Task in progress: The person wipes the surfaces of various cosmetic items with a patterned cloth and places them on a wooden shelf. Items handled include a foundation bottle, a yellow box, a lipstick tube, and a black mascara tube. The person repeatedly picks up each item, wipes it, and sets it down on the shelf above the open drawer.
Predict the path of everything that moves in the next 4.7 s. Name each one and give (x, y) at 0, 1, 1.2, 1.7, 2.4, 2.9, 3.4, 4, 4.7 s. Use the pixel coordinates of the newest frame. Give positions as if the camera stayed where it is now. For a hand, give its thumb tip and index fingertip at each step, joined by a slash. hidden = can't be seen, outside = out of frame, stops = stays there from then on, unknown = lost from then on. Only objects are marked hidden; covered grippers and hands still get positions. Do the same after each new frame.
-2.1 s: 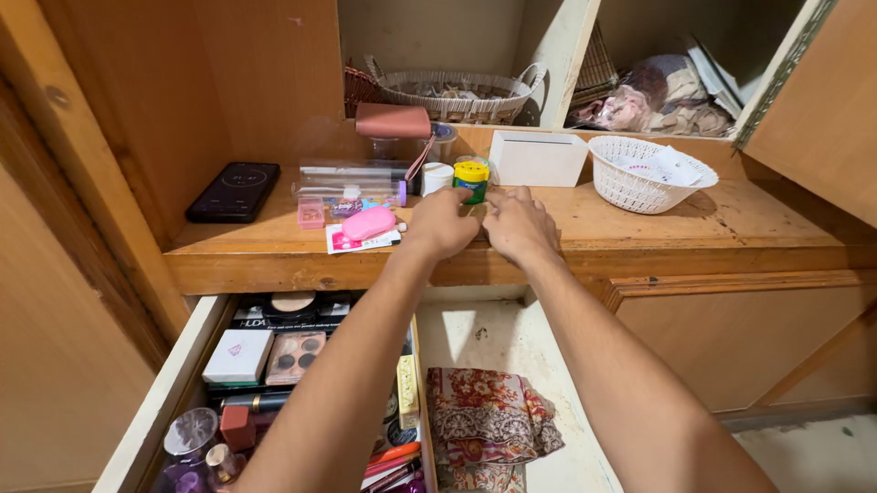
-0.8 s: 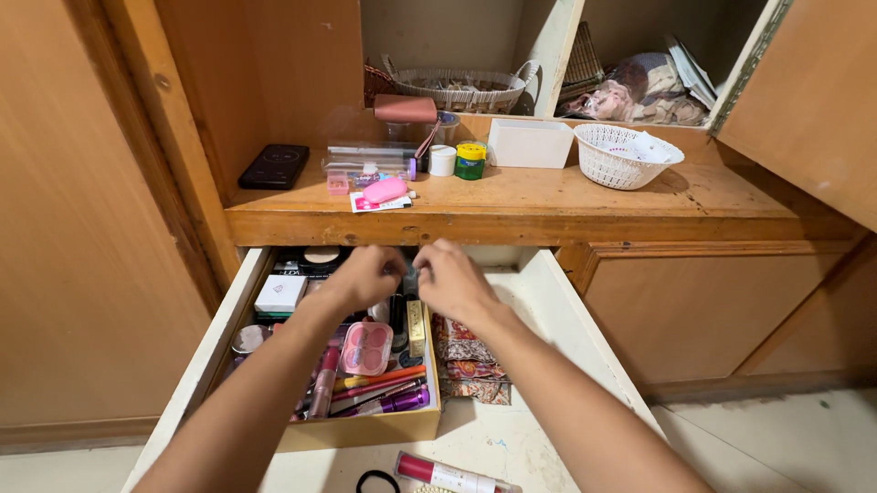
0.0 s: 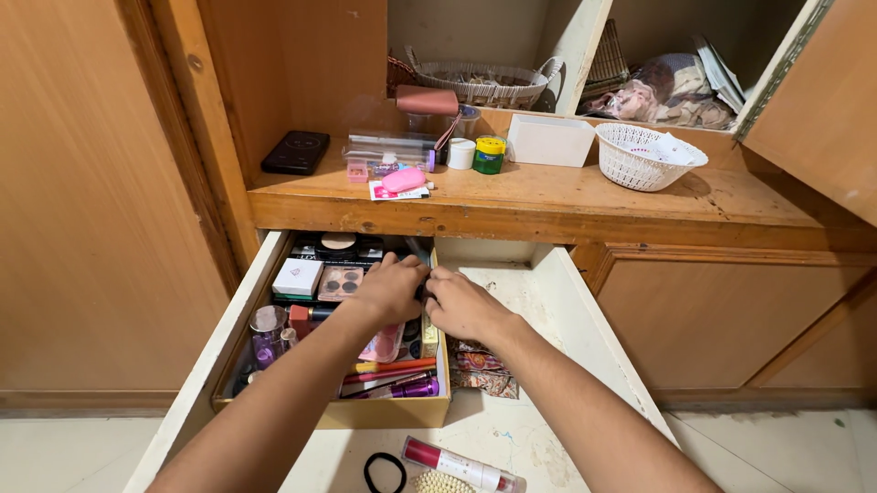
floral patterned cloth: (480, 367) (491, 354) (492, 355) (494, 342) (440, 239) (435, 240) (435, 256) (440, 262) (451, 267)
clear bottle with black cap and purple label: hidden hidden hidden (426, 269) (412, 248) (404, 231) (413, 234) (407, 229) (422, 229)
left hand: (413, 312)/(425, 277) (421, 294)/(432, 260) (409, 289)/(433, 263) (412, 274)/(428, 258) (395, 243)/(403, 229) (396, 224)/(399, 214) (412, 210)/(409, 211) (412, 209)/(404, 210) (410, 221)/(412, 204)
right hand: (431, 304)/(433, 300) (473, 322)/(466, 309) (462, 341)/(463, 311) (483, 329)/(465, 306) (457, 255)/(434, 204) (453, 257)/(437, 202) (425, 262)/(435, 203) (428, 234)/(433, 224) (435, 223)/(445, 224)

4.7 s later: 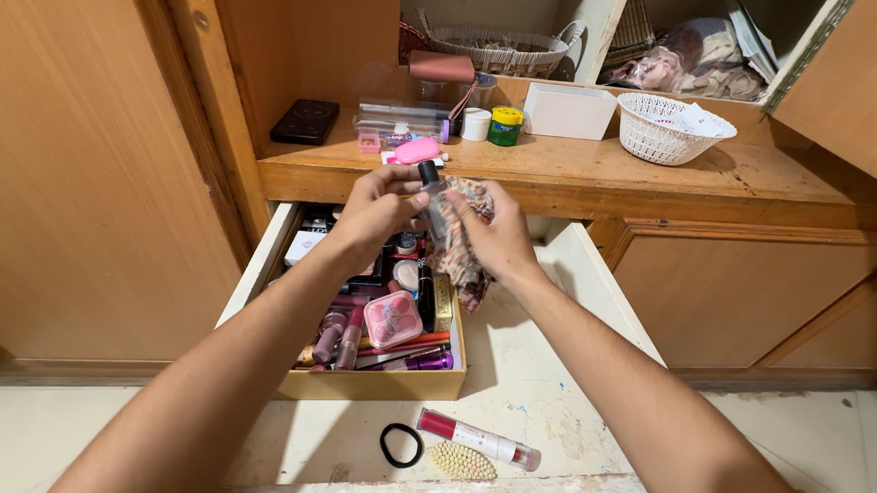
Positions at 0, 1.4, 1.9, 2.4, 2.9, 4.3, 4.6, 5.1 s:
floral patterned cloth: (465, 244) (448, 242) (455, 220) (462, 226) (463, 244) (467, 220) (453, 230) (462, 221)
clear bottle with black cap and purple label: (436, 203) (426, 185) (432, 175) (435, 186) (431, 188) (426, 173) (420, 163) (417, 158)
left hand: (424, 194)/(426, 177) (423, 169)/(411, 178) (427, 188)/(435, 176) (427, 196)/(434, 177) (423, 194)/(431, 174) (420, 189)/(420, 161) (420, 178)/(418, 157) (421, 174)/(421, 148)
right hand: (450, 197)/(459, 198) (451, 191)/(455, 185) (453, 190)/(464, 171) (457, 189)/(464, 178) (450, 209)/(453, 195) (470, 179)/(475, 171) (459, 188)/(464, 179) (467, 180)/(472, 165)

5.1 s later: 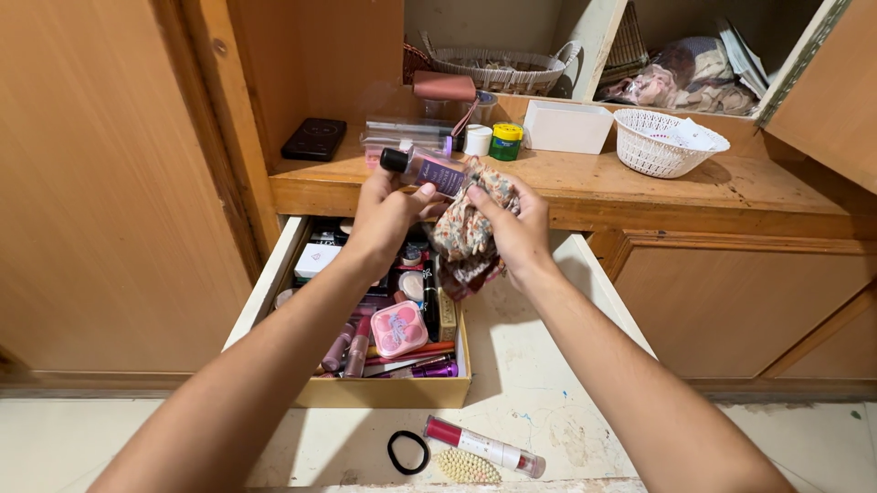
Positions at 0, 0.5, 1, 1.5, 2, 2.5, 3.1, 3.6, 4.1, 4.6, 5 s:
floral patterned cloth: (469, 230) (470, 230) (474, 229) (474, 223) (461, 244) (464, 246) (462, 235) (460, 241) (461, 239) (464, 225) (429, 250)
clear bottle with black cap and purple label: (426, 171) (418, 170) (423, 174) (439, 185) (443, 186) (442, 191) (424, 197) (426, 197) (427, 188) (406, 180) (402, 181)
left hand: (430, 186)/(430, 162) (422, 186)/(422, 160) (424, 191)/(424, 165) (431, 190)/(430, 189) (447, 206)/(431, 185) (454, 211)/(429, 189) (455, 212)/(431, 196) (438, 187)/(415, 193) (443, 180)/(419, 182) (429, 169)/(393, 168) (396, 149)/(400, 176)
right hand: (473, 191)/(477, 178) (472, 190)/(476, 176) (479, 189)/(484, 173) (475, 191)/(478, 176) (462, 203)/(463, 191) (461, 209)/(461, 197) (460, 202)/(462, 190) (455, 205)/(456, 192) (456, 202)/(458, 186) (462, 192)/(468, 174) (429, 237)/(421, 198)

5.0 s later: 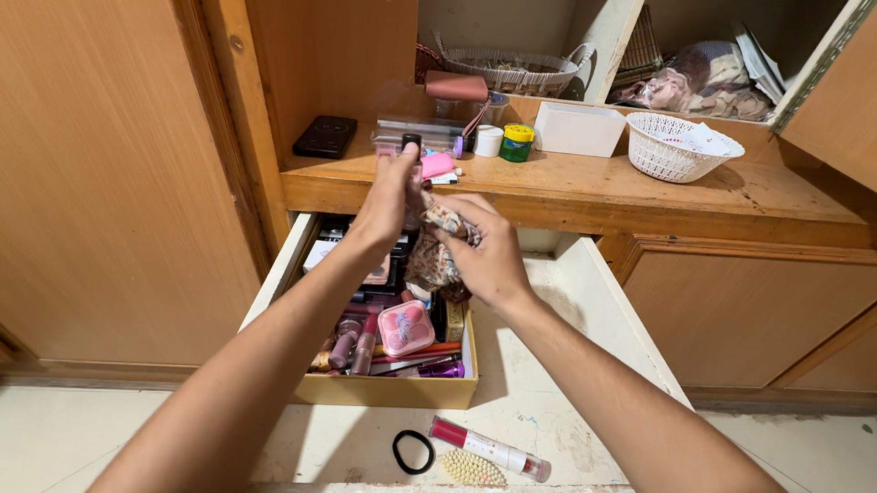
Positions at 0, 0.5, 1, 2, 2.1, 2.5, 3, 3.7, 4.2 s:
floral patterned cloth: (438, 249) (453, 254) (446, 257) (473, 234) (464, 241) (473, 232) (474, 227) (466, 232) (473, 234)
clear bottle with black cap and purple label: (412, 179) (429, 183) (407, 185) (432, 199) (428, 198) (439, 192) (432, 209) (425, 207) (431, 202)
left hand: (408, 146)/(410, 175) (421, 159)/(424, 175) (408, 160)/(396, 175) (450, 216)/(436, 183) (441, 216)/(432, 181) (456, 200)/(445, 181) (430, 183)/(443, 218) (418, 171)/(445, 199) (449, 213)/(440, 184)
right hand: (438, 237)/(432, 197) (455, 224)/(450, 193) (464, 250)/(428, 214) (488, 219)/(469, 183) (479, 227)/(459, 188) (477, 195)/(474, 160) (497, 212)/(470, 170) (487, 221)/(459, 180) (492, 225)/(462, 181)

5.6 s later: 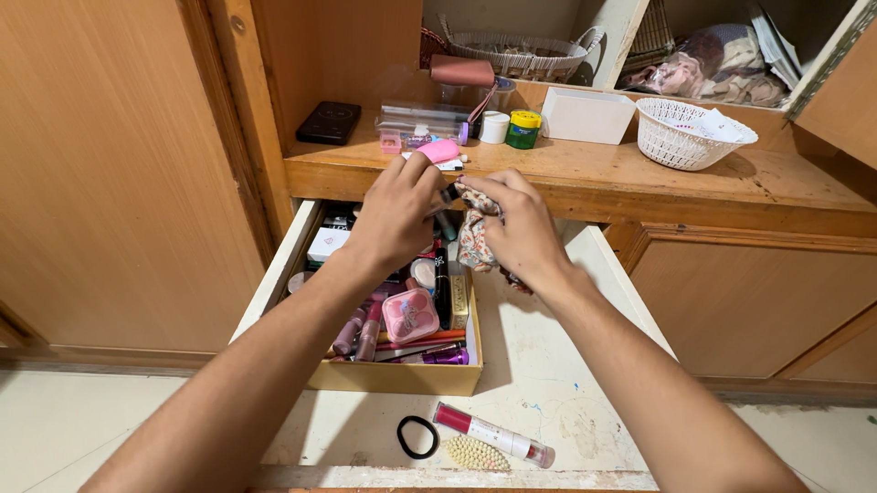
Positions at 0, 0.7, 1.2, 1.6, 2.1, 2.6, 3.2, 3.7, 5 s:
floral patterned cloth: (477, 236) (471, 235) (471, 224) (470, 225) (481, 226) (507, 290) stops
clear bottle with black cap and purple label: (441, 199) (438, 176) (428, 188) (424, 184) (428, 184) (445, 191) (468, 172) (530, 121) (555, 110)
left hand: (420, 216)/(435, 187) (446, 179)/(439, 201) (416, 171)/(437, 187) (413, 168)/(436, 182) (415, 165)/(443, 185) (448, 173)/(451, 185) (464, 188)/(465, 156) (518, 142)/(516, 111) (554, 146)/(540, 113)
right hand: (498, 219)/(464, 178) (475, 202)/(466, 168) (496, 212)/(465, 166) (494, 215)/(457, 174) (504, 211)/(470, 177) (479, 242)/(490, 217) (479, 195)/(486, 178) (538, 139)/(545, 124) (559, 132)/(561, 128)

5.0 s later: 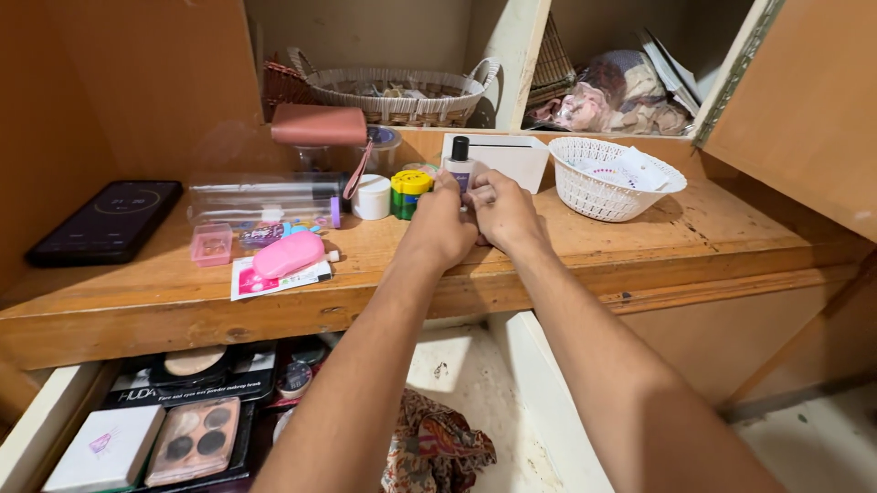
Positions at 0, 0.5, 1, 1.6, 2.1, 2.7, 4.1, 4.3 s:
small yellow box: (348, 490) (348, 490) (348, 490) (348, 490) (348, 490) (348, 490) (337, 415) (366, 409)
left hand: (466, 219)/(441, 173) (466, 218)/(456, 192) (464, 220)/(454, 201) (443, 217)/(447, 210) (391, 287)/(401, 290) (214, 459)/(230, 426) outside/(281, 442) outside/(304, 454)
right hand: (470, 197)/(471, 190) (467, 202)/(474, 195) (473, 207)/(468, 194) (480, 219)/(487, 204) (461, 235)/(453, 228) outside/(301, 450) outside/(336, 369) (345, 466)/(366, 376)

